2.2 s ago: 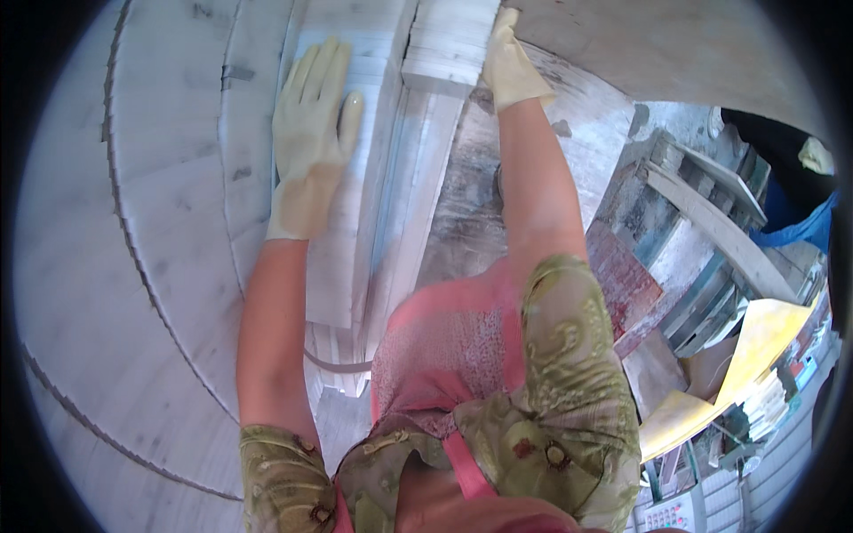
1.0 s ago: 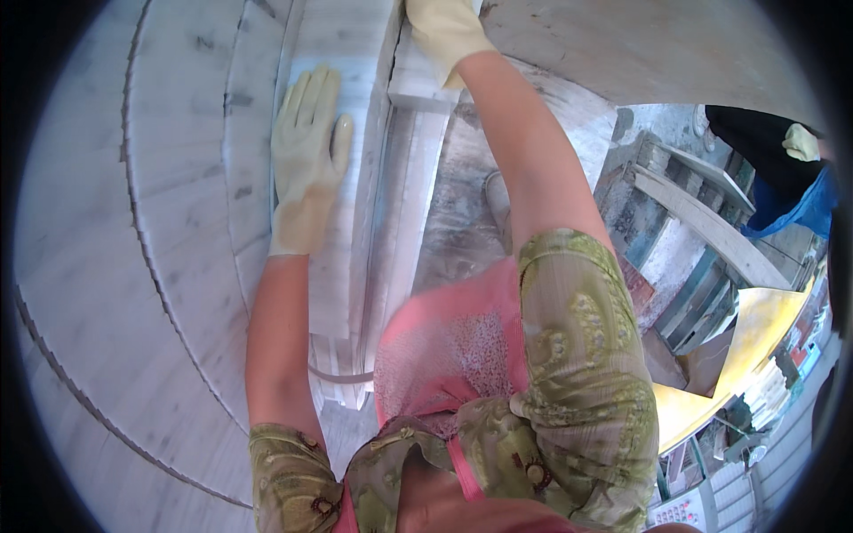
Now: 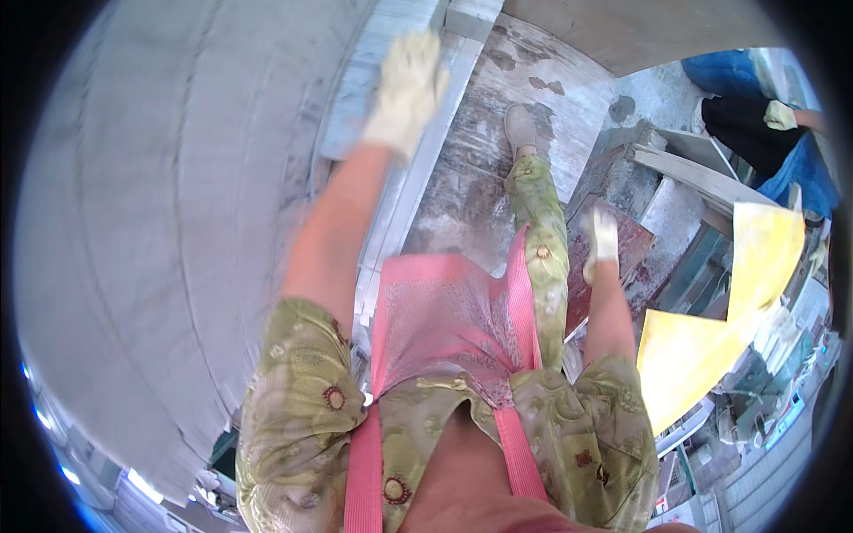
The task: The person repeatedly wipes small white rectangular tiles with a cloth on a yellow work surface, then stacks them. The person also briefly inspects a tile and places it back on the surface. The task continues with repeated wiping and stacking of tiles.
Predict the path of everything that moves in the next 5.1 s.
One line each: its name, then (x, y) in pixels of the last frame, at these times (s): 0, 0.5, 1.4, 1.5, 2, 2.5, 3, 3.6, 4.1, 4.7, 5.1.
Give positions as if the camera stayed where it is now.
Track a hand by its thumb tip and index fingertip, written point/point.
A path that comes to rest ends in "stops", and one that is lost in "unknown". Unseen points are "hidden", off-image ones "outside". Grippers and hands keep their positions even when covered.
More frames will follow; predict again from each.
white square marble tile: hidden (633, 432) (633, 432) (633, 432) (633, 432) (633, 432) (635, 419) (622, 476) (557, 503) (512, 502) (518, 501)
left hand: (441, 68)/(439, 39) (368, 301)/(369, 284) (324, 327)/(319, 307) (379, 342)/(374, 331) (590, 521)/(598, 516) (626, 421)/(641, 406) (626, 406)/(638, 397) (612, 471)/(618, 458) (537, 489)/(542, 476) (497, 488)/(500, 480) (505, 487)/(510, 480)
right hand: (577, 225)/(583, 211) (520, 364)/(513, 363) (488, 418)/(490, 414) (503, 414)/(505, 410) (552, 445)/(548, 439) (562, 447)/(558, 440) (609, 432)/(606, 424) (632, 483)/(648, 466) (567, 502)/(564, 497) (516, 499)/(520, 484) (530, 494)/(528, 486)

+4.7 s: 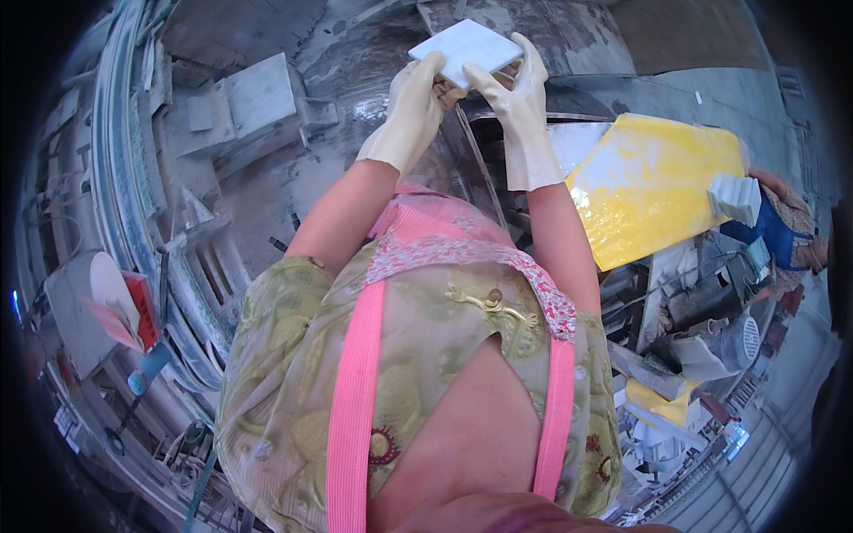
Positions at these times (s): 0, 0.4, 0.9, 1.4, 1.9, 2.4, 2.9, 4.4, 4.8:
white square marble tile: (465, 52) (479, 56) (488, 64) (505, 68) (517, 83) (508, 63) (518, 73) (561, 118) (555, 115)
left hand: (434, 52)/(446, 55) (449, 57)/(466, 57) (457, 53)/(474, 71) (491, 91)/(478, 89) (498, 109)/(483, 106) (490, 74)/(500, 69) (487, 81)/(509, 80) (525, 108)/(536, 117) (520, 103)/(528, 112)
right hand: (466, 65)/(507, 36) (518, 50)/(520, 41) (535, 77)/(527, 67) (515, 63)/(557, 40) (525, 48)/(540, 43) (567, 72)/(552, 66) (561, 82)/(534, 77) (565, 149)/(615, 108) (572, 135)/(597, 95)

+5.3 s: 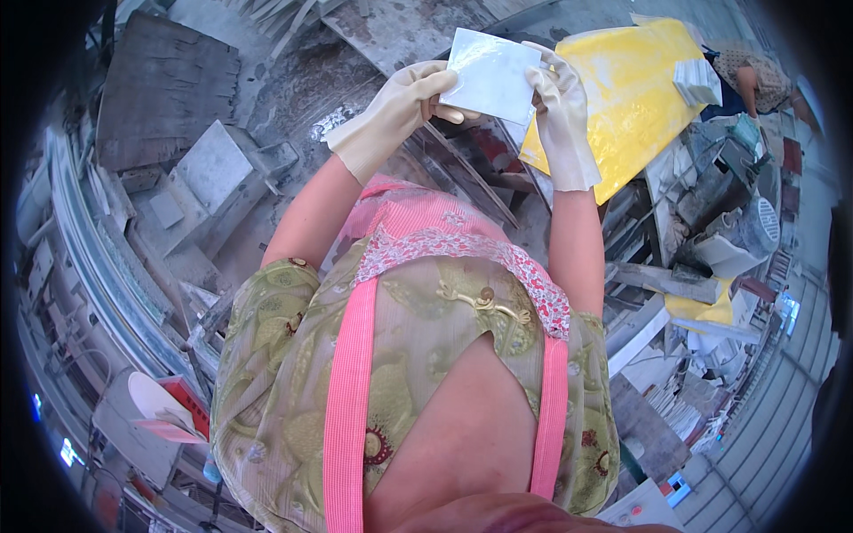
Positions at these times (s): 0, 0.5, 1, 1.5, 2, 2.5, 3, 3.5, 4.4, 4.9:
white square marble tile: (490, 76) (479, 89) (658, 224) (680, 196) (689, 176) (689, 176) (689, 176) (689, 176) (689, 176) hidden
stack of white square tiles: hidden hidden hidden hidden hidden hidden (550, 396) (549, 396) (590, 284) (574, 99)
left hand: (452, 73)/(469, 75) (439, 76)/(453, 84) (582, 120)/(581, 113) (577, 119)/(586, 103) (576, 121)/(587, 105) (579, 108)/(586, 96) (601, 93)/(589, 91) (634, 263)/(625, 254) (596, 302)/(584, 288) (596, 112)/(575, 96)
right hand: (527, 71)/(525, 47) (528, 97)/(531, 65) (648, 227)/(643, 215) (668, 196)/(665, 191) (682, 210)/(675, 203) (548, 383)/(542, 373) (527, 425)/(525, 415) (541, 395)/(567, 412) (576, 294)/(630, 288) (579, 376)/(588, 375)

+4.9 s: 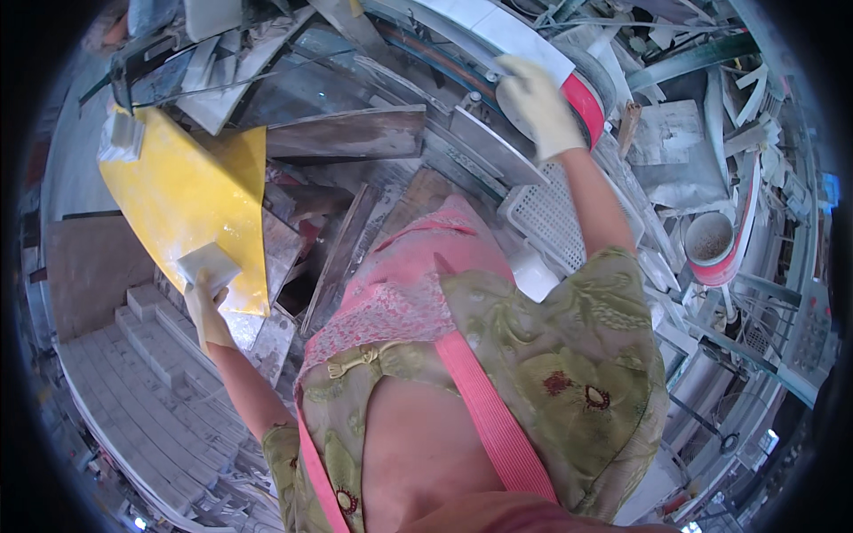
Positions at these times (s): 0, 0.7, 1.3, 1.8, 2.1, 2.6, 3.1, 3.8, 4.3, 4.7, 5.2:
stack of white square tiles: (209, 268) (206, 278) (219, 263) (222, 252) (220, 259) (209, 271) (201, 274) (218, 247) (228, 247) (221, 259) (220, 275)
small white tiles, second bunch: (549, 67) (527, 50) (511, 29) (208, 245) hidden hidden hidden hidden hidden hidden hidden
small white tiles, third bunch: hidden hidden hidden (480, 20) (480, 20) (485, 15) outside (338, 44) (197, 261) hidden hidden
left hand: (200, 264)/(207, 265) (192, 268)/(203, 274) (203, 252)/(216, 258) (188, 231)/(211, 237) (204, 241)/(201, 246) (188, 223)/(186, 233) (182, 224)/(183, 234) (201, 228)/(208, 243) (197, 226)/(206, 238) (205, 247)/(195, 257) (200, 264)/(192, 276)
right hand: (502, 81)/(499, 61) (540, 68)/(518, 36) (486, 27)/(496, 22) (199, 262)/(195, 239) (271, 194)/(259, 180) (472, 31)/(476, 3) (460, 24)/outside (338, 25)/(336, 37) (211, 255)/(207, 235) (370, 46)/(363, 43) (433, 14)/outside

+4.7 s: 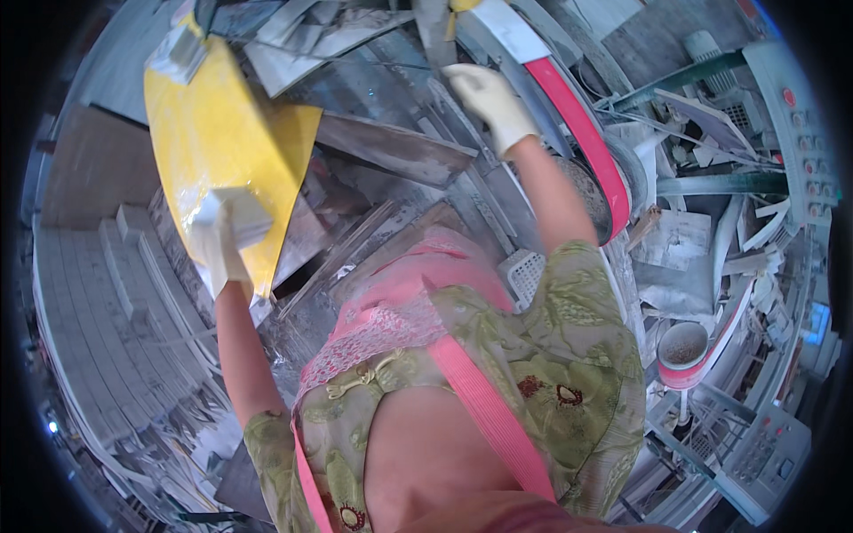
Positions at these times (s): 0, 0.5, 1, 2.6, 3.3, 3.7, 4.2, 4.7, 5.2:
small white tiles, fourth bunch: (525, 45) (519, 46) (365, 89) hidden hidden hidden hidden hidden hidden
small white square tile: hidden hidden (509, 26) (509, 26) (528, 60) (552, 100) (552, 100) (555, 91) (528, 58)
small white square tile: hidden hidden hidden (492, 8) (499, 28) (528, 61) stops
left hand: (226, 204)/(209, 209) (212, 218)/(198, 225) (228, 196)/(213, 207) (232, 214)/(213, 226) (228, 215)/(204, 233) (231, 204)/(209, 227) (219, 206)/(200, 224) (229, 205)/(205, 221) (240, 191)/(227, 217)
right hand: (456, 80)/(449, 73) (515, 68)/(505, 38) (383, 81)/(371, 83) (451, 36)/(458, 29) (488, 41)/(510, 24) (556, 98)/(568, 71) (567, 116)/(564, 83) (554, 99)/(557, 76) (538, 72)/(526, 46)

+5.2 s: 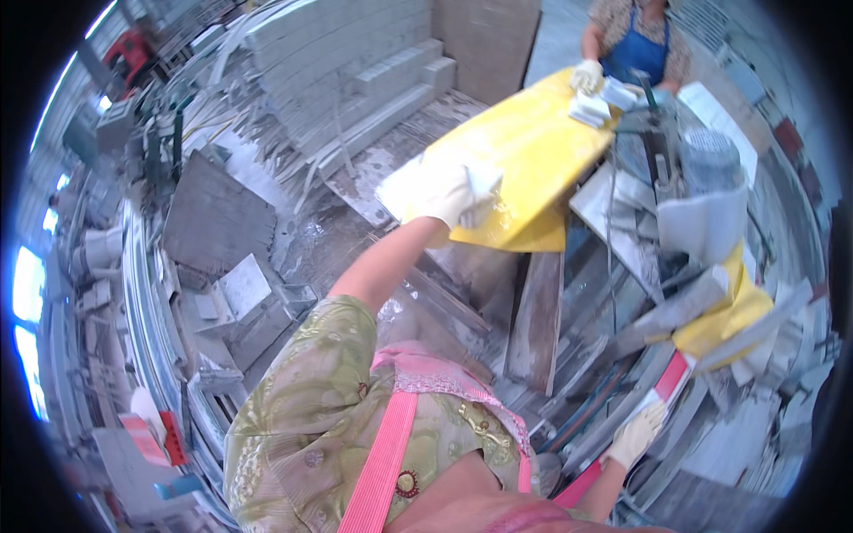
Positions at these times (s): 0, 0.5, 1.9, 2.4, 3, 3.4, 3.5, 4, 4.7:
stack of white square tiles: (476, 191) (484, 186) (489, 192) (469, 193) (460, 200) (459, 202) (459, 204) (459, 196) (468, 201)
small white square tile: (645, 410) (618, 307) (491, 190) hidden hidden hidden hidden hidden hidden
small white square tile: (648, 408) (618, 311) hidden hidden hidden hidden hidden hidden hidden
left hand: (493, 194)/(468, 182) (498, 199)/(475, 184) (484, 212)/(487, 164) (478, 215)/(487, 168) (432, 191)/(430, 181) (433, 194)/(429, 182) (436, 195)/(430, 183) (465, 198)/(437, 159) (467, 224)/(461, 167)
right hand: (635, 423)/(657, 405) (627, 310)/(630, 299) (472, 221)/(481, 214) (478, 195)/(479, 176) (480, 185)/(481, 173) stops

